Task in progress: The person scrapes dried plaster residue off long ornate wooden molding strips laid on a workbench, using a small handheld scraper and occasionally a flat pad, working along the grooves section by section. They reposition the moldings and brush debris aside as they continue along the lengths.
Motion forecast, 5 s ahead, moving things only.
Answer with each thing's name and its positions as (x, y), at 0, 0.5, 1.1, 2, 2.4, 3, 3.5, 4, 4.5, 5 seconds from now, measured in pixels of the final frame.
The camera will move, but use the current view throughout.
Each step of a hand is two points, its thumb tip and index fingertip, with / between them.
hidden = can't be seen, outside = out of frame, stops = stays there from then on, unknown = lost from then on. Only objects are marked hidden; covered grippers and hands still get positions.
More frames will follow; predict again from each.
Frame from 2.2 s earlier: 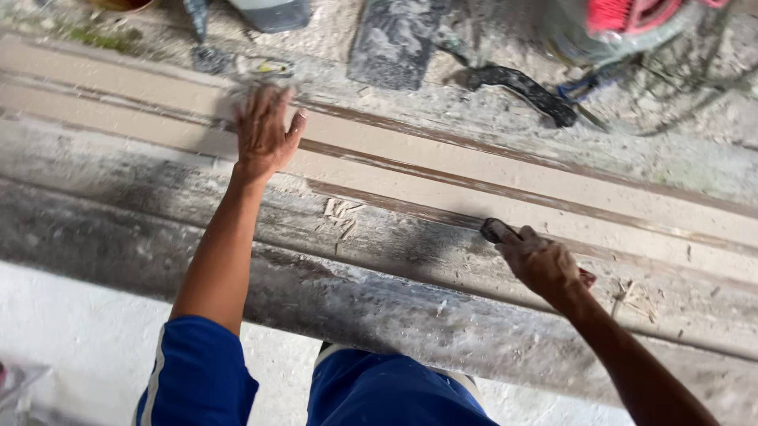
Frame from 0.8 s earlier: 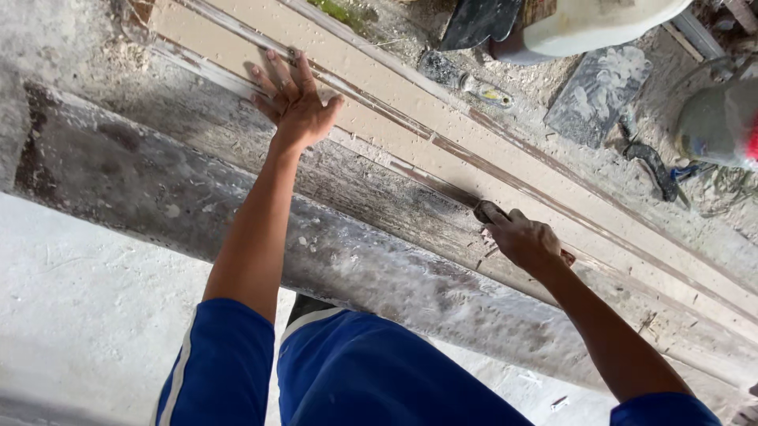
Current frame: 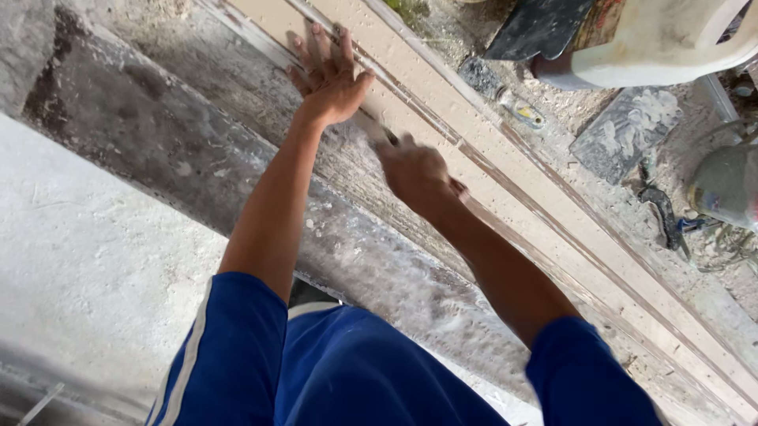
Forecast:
dark-handled scraper knife: (386, 140) (379, 121) (378, 123) (490, 167) (541, 170) (528, 154) (531, 158) (472, 106) (443, 87) (385, 51)
left hand: (369, 75)/(339, 33) (372, 69)/(344, 28) (368, 62)/(342, 26) (371, 74)/(343, 34) (375, 90)/(346, 13) (356, 118)/(340, 44) (376, 109)/(331, 33) (357, 69)/(342, 15) outside outside
right hand: (394, 160)/(389, 146) (390, 137)/(381, 112) (380, 142)/(385, 119) (483, 175)/(484, 156) (528, 175)/(531, 153) (519, 157)/(517, 136) (522, 166)/(522, 147) (457, 106)/(461, 82) (438, 99)/(437, 83) (392, 60)/(392, 52)

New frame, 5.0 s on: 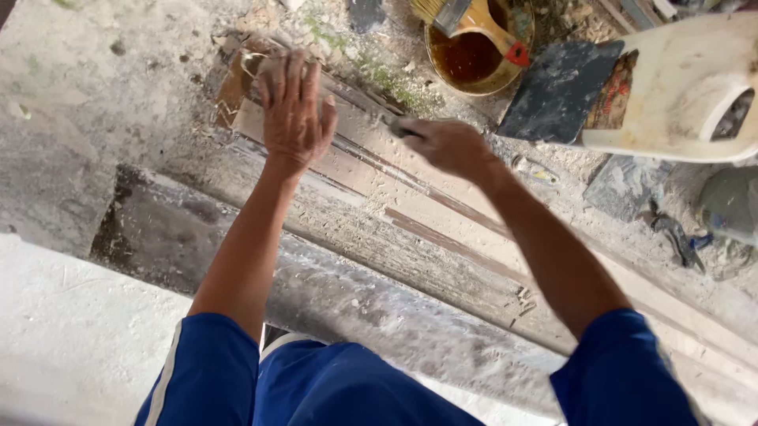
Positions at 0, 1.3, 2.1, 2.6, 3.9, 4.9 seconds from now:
dark-handled scraper knife: (405, 129) (466, 153) (391, 115) (394, 112) (357, 97) (334, 66)
left hand: (329, 94)/(310, 54) (302, 81)/(283, 50) (307, 76)/(283, 43) (306, 80)/(285, 44) (296, 85)/(273, 55) (300, 88)/(278, 57)
right hand: (414, 139)/(410, 127) (459, 158)/(454, 146) (395, 127)/(393, 93) (390, 121)/(391, 99) (354, 111)/(363, 94) (337, 77)/(337, 64)

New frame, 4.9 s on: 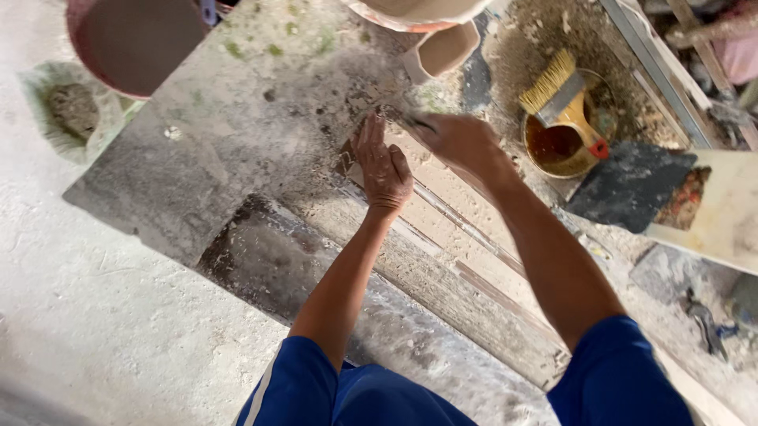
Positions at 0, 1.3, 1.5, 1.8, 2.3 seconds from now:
dark-handled scraper knife: (419, 124) (539, 230) (433, 145) (472, 164) (474, 174)
left hand: (394, 142)/(381, 114) (413, 160)/(407, 135) (405, 156)/(397, 130) (394, 154)/(386, 134) (392, 157)/(384, 132)
right hand: (422, 135)/(420, 121) (537, 248)/(525, 229) (440, 155)/(427, 137) (477, 168)/(472, 149) (471, 175)/(467, 173)

